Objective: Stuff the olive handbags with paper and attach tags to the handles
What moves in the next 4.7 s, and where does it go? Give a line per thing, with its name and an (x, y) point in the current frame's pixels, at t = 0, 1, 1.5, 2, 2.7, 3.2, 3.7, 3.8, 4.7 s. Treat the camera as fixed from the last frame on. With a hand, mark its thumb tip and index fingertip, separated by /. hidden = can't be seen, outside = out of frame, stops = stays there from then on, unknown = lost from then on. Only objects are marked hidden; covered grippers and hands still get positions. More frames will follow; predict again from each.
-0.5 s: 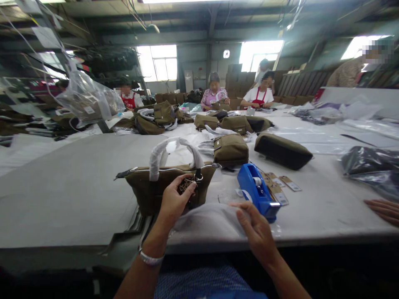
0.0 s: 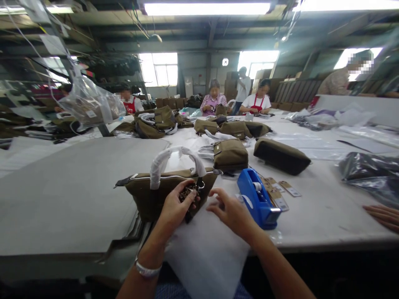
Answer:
olive handbag with white-wrapped handles: (167, 194) (167, 194) (159, 204) (166, 197) (174, 190) stops
white tissue paper sheet: (207, 245) (209, 230) (206, 239) (205, 230) (188, 223) (195, 211) (195, 216) stops
leopard-print bag charm: (190, 197) (190, 197) (200, 209) (200, 211) (203, 218) (202, 207) (201, 204) stops
left hand: (197, 190)/(195, 181) (195, 196)/(195, 186) (203, 204)/(197, 192) unknown
right hand: (208, 209)/(209, 197) (224, 209)/(219, 206) (208, 203)/(202, 204) (207, 195)/(199, 196) (200, 201)/(193, 199) (199, 191)/(195, 187) (207, 198)/(204, 193) (206, 197)/(204, 192) (224, 203)/(220, 201)

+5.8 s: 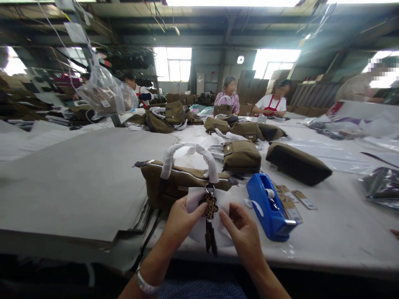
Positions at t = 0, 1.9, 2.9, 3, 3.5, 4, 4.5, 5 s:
white tissue paper sheet: (209, 218) (198, 224) (197, 215) (197, 214) (200, 207) (192, 221) (192, 226) (197, 229)
left hand: (210, 203)/(209, 194) (204, 201)/(205, 193) (194, 198)/(193, 190) (195, 197)/(193, 190) (195, 196)/(194, 182) (187, 194)/(186, 183) (203, 204)/(206, 206) (205, 209)/(204, 203)
right hand: (219, 212)/(221, 209) (191, 291)/(191, 291) (201, 202)/(206, 213) (201, 202)/(206, 215) (197, 203)/(206, 215) (203, 198)/(202, 205) (202, 203)/(203, 208) (207, 198)/(207, 211)

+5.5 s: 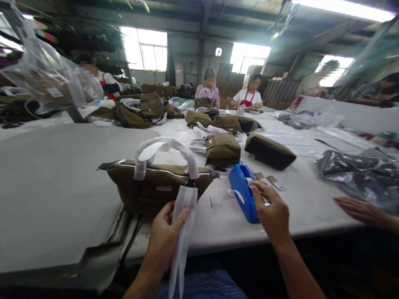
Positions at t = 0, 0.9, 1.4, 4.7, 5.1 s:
right hand: (253, 188)/(251, 183) (273, 218)/(271, 220) (272, 222)/(269, 225) outside (188, 195)/(191, 203)

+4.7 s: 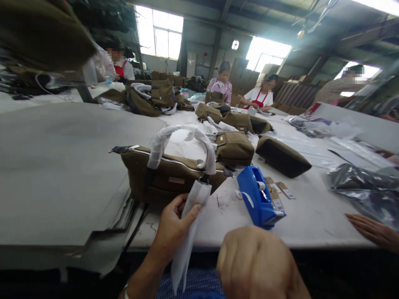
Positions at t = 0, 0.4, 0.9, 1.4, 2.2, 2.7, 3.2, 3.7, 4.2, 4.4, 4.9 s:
white tissue paper sheet: (189, 228) (189, 228) (190, 224) (194, 223) (196, 222) (195, 229) (189, 225) (191, 224) stops
left hand: (202, 205)/(198, 199) (202, 205)/(199, 197) (201, 205)/(198, 198) (206, 206)/(201, 200) (207, 202)/(201, 198) (202, 204)/(198, 198) (194, 228)/(185, 216) (197, 228)/(188, 217) stops
right hand: outside (203, 192)/(204, 201) (201, 191)/(212, 198) (208, 196)/(203, 203) (193, 246)/(191, 240) (196, 241)/(194, 257) (259, 204)/(256, 196) (272, 199)/(268, 199) (281, 224)/(278, 224) (278, 228)/(275, 228) (235, 248)/(234, 252)

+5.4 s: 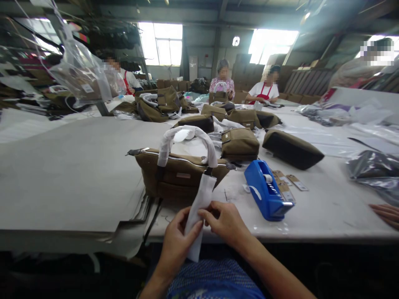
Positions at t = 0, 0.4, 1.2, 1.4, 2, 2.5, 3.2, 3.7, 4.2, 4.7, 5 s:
olive handbag with white-wrapped handles: (180, 175) (180, 175) (180, 175) (180, 175) (180, 175) (180, 175) (180, 175) (180, 175) (180, 175) (191, 180) (211, 181)
white tissue paper sheet: (199, 214) (198, 215) (202, 200) (202, 200) (202, 200) (202, 200) (202, 200) (202, 200) (202, 200) (213, 213) (248, 202)
brown hang tag with barcode: (297, 183) (297, 183) (297, 183) (299, 181) (303, 175) (307, 175) (342, 183) (287, 218) (222, 224) (226, 207) hidden
left hand: (201, 221)/(197, 209) (200, 217)/(193, 207) (212, 217)/(210, 209) (252, 218)/(256, 213) (266, 208)/(271, 207) (284, 158)/(287, 154) (308, 166)/(307, 162) (265, 174)/(264, 176) (216, 199)/(218, 200) (156, 174)/(165, 168) (174, 182)/(167, 176)
right hand: (200, 211)/(204, 217) (215, 206)/(215, 210) (277, 190)/(273, 187) (298, 180)/(297, 178) (297, 171)/(296, 169) (305, 166)/(301, 162) (349, 172)/(347, 168) (284, 205)/(275, 197) (218, 199)/(213, 199) (235, 168)/(230, 168) (254, 163)/(251, 161)

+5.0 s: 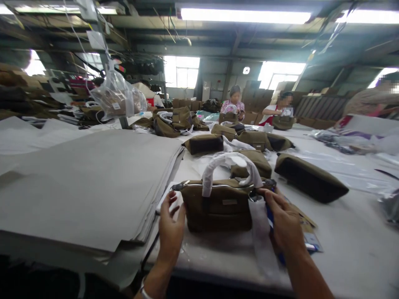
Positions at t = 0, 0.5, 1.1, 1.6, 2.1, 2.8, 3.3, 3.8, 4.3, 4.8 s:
white tissue paper sheet: (262, 237) (266, 257) (266, 262) (255, 255) stops
left hand: (183, 202)/(176, 194) (203, 187)/(210, 184) (205, 186)/(207, 184) (197, 176)/(195, 177) (193, 182)/(193, 182) (209, 197)/(210, 194) (210, 198)/(213, 196) (211, 197)/(215, 194) (212, 197)/(217, 195) (211, 200)/(214, 200)
right hand: (269, 191)/(265, 188) (224, 195)/(223, 195) (225, 207)/(217, 193) (237, 217)/(230, 204) (220, 204)/(219, 198) (218, 198)/(214, 192) (218, 191)/(216, 191) (220, 193)/(220, 192) (220, 195)/(221, 191) (219, 196)/(220, 191)

